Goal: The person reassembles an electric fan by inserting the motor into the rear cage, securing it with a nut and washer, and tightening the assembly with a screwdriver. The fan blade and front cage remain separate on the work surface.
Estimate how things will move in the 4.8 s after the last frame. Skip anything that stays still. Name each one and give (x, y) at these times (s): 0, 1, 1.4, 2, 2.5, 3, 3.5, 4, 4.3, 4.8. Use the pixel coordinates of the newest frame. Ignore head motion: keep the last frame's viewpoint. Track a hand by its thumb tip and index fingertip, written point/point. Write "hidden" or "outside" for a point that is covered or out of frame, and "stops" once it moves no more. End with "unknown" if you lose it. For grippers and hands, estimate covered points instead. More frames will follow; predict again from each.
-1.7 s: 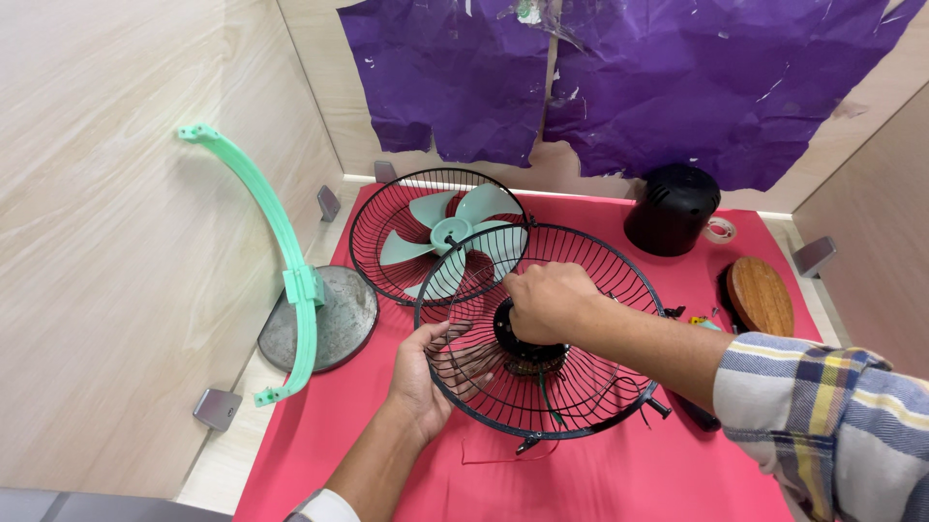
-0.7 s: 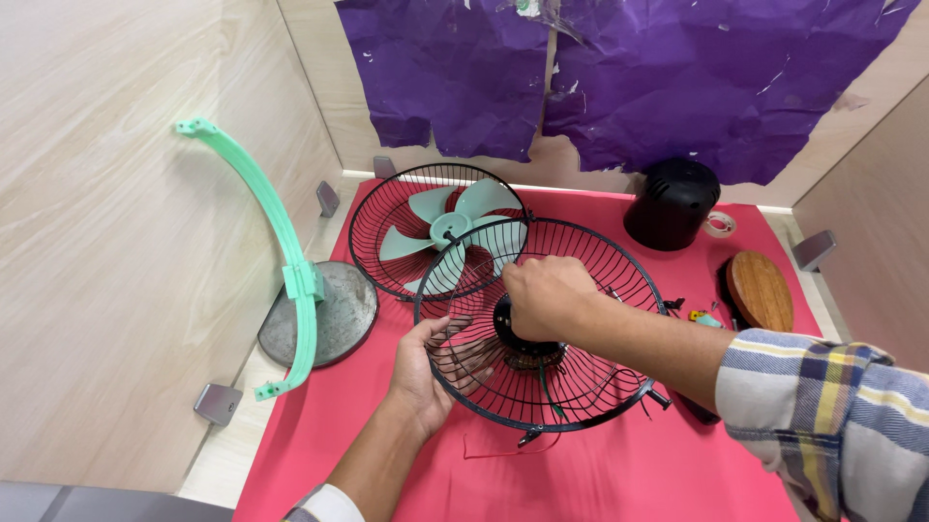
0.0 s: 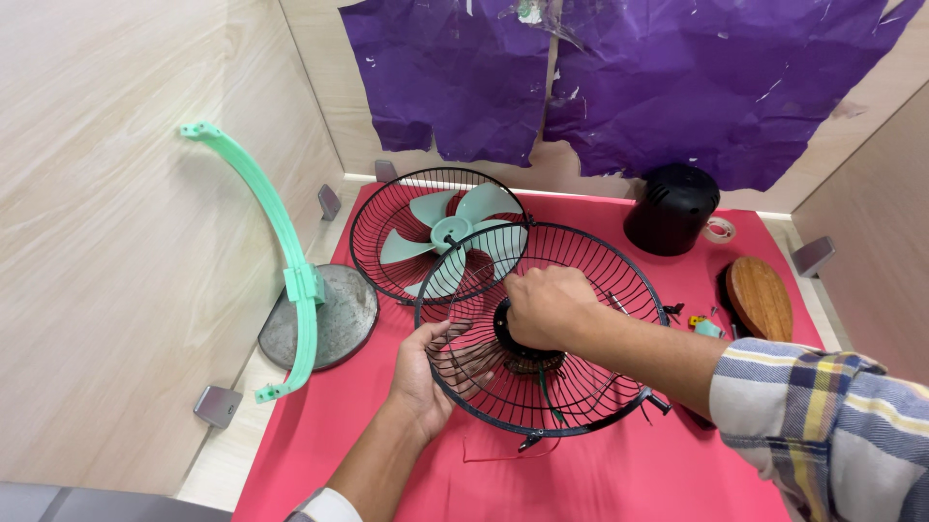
small metal screw: hidden hidden hidden hidden hidden (670, 220) (553, 293) (551, 296) (551, 296) hidden
right hand: (518, 309)/(529, 299) (557, 229)/(584, 260) (748, 325)/(747, 317) (742, 340)/(741, 329) (715, 335)/(734, 334) (665, 231)/(666, 214) (562, 287)/(559, 279) (562, 293)/(558, 283) (560, 296)/(556, 287) (540, 326)/(538, 313)

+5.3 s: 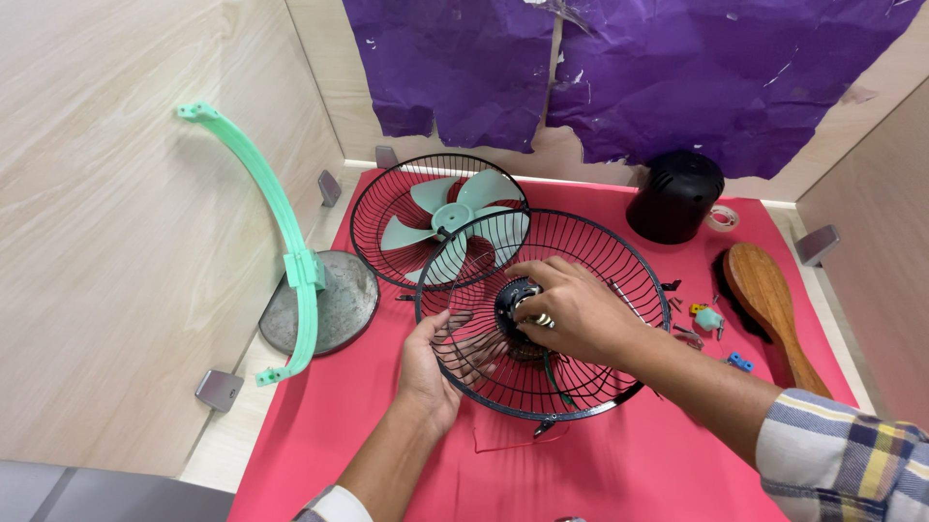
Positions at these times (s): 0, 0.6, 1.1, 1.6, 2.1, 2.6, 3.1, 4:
small metal screw: hidden (534, 267) (626, 256) (623, 257) (632, 254) (630, 256) stops
right hand: (528, 331)/(520, 319) (550, 269)/(554, 260) (638, 254)/(646, 256) (637, 255)/(643, 258) (645, 252)/(653, 257) (644, 255)/(651, 259) (639, 265)/(647, 270) (638, 260)/(646, 265)

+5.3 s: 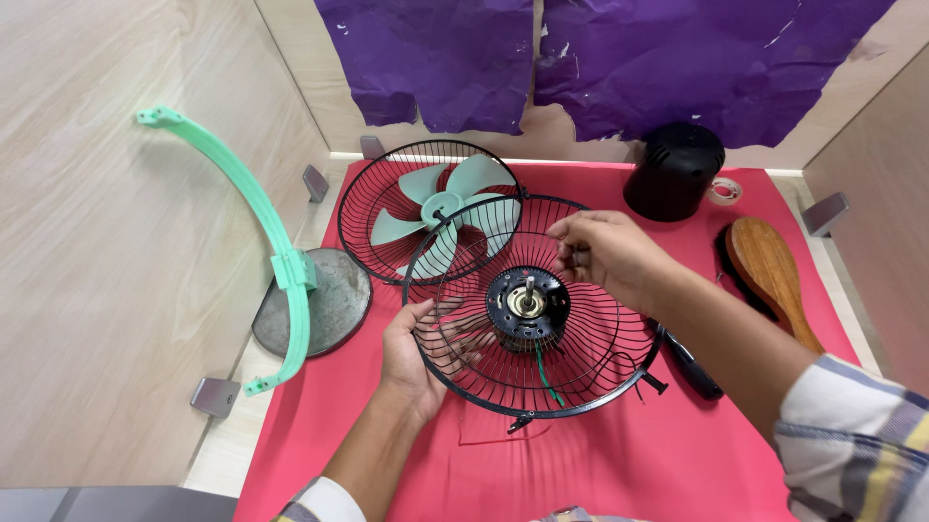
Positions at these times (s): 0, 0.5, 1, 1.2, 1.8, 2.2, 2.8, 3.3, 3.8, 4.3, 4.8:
small metal screw: (546, 235) (500, 288) hidden hidden hidden hidden hidden hidden hidden hidden hidden
right hand: (560, 228)/(554, 234) (509, 287)/(523, 272) (509, 285)/(517, 271) (513, 280)/(520, 269) (505, 276)/(510, 270) (510, 278)/(508, 271) (503, 287)/(517, 268) (505, 276)/(529, 271) (503, 278)/(517, 274) (512, 276)/(509, 273) (510, 273)/(513, 273)

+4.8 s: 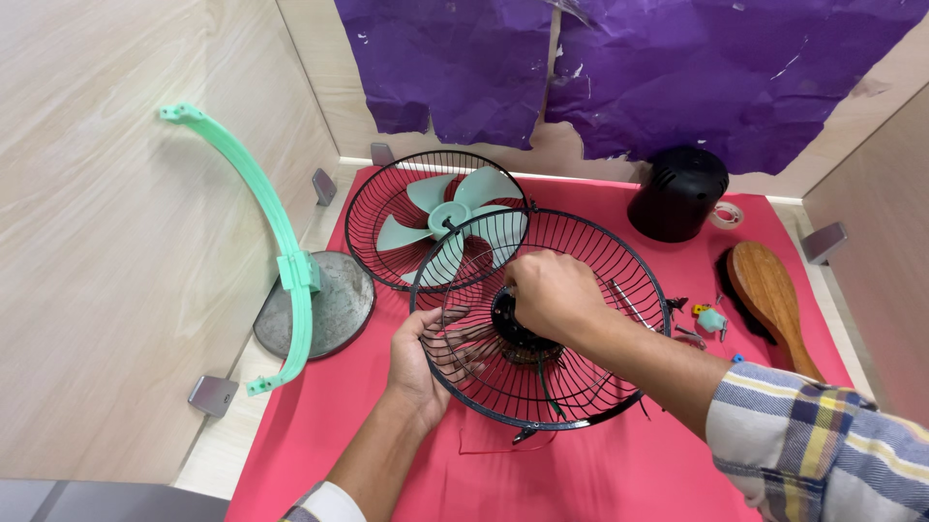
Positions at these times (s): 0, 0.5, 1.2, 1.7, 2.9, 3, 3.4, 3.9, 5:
left hand: (431, 309)/(464, 308) (431, 308)/(463, 309) (433, 309)/(465, 308) (434, 309)/(463, 310) (434, 309)/(464, 308) (433, 307)/(464, 307) (433, 307)/(464, 307) (431, 307)/(462, 307) (399, 322)/(454, 315)
right hand: (515, 287)/(519, 287) (506, 296)/(523, 287) (509, 287)/(519, 287) (512, 283)/(519, 286) (508, 286)/(529, 287) (509, 282)/(521, 284) (518, 285)/(515, 281) (524, 248)/(522, 241) (642, 297)/(646, 311)

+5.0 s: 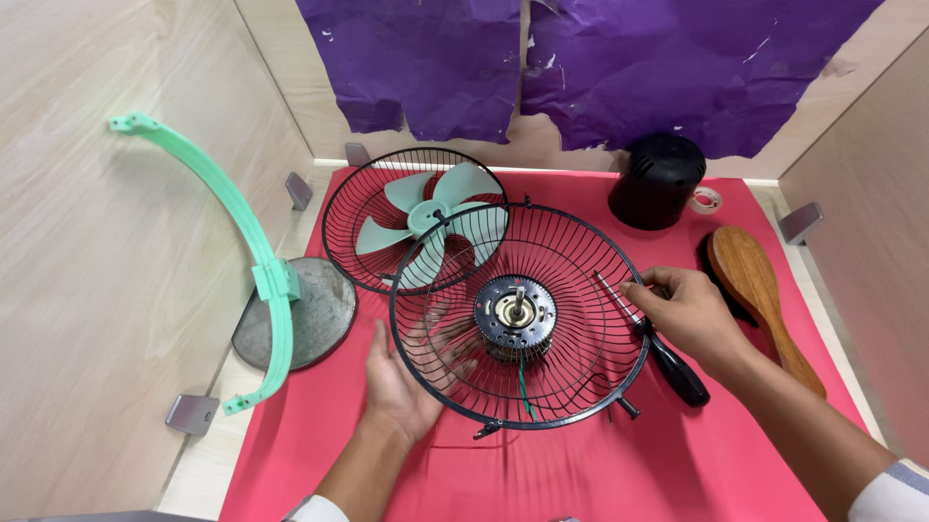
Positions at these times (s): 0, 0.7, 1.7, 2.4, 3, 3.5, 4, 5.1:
left hand: (380, 322)/(437, 312) (513, 356)/(502, 307) (514, 358)/(493, 306) (511, 359)/(494, 307) (513, 358)/(491, 301) (511, 358)/(493, 305) (516, 354)/(494, 302) (521, 350)/(501, 299)
right hand: (624, 284)/(629, 297) (638, 295)/(634, 305) (641, 313)/(636, 323) (642, 315)/(638, 324) (640, 316)/(638, 326) (642, 315)/(639, 325) (636, 318)/(633, 327) (634, 324)/(631, 330)

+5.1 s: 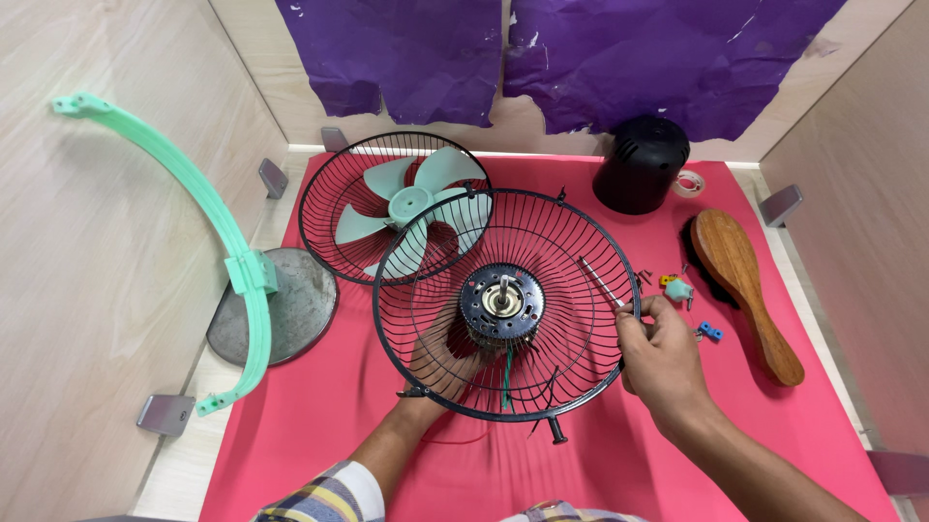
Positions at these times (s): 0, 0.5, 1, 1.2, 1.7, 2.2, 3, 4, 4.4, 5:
small metal screw: hidden hidden hidden hidden hidden hidden hidden (512, 266) (484, 261) (471, 275)
left hand: (509, 343)/(487, 291) (509, 342)/(489, 292) (506, 346)/(486, 296) (503, 350)/(483, 301) (503, 351)/(483, 301) (499, 362)/(474, 309) (394, 268)/(367, 235) (489, 313)/(477, 274) (487, 312)/(472, 272) (464, 277)/(448, 238)
right hand: (622, 314)/(619, 319) (620, 311)/(618, 316) (622, 316)/(618, 322) (621, 318)/(618, 325) (618, 323)/(617, 329) (619, 322)/(620, 332) (684, 253)/(674, 221) (521, 243)/(519, 237) (491, 254)/(491, 243) (481, 272)/(474, 256)

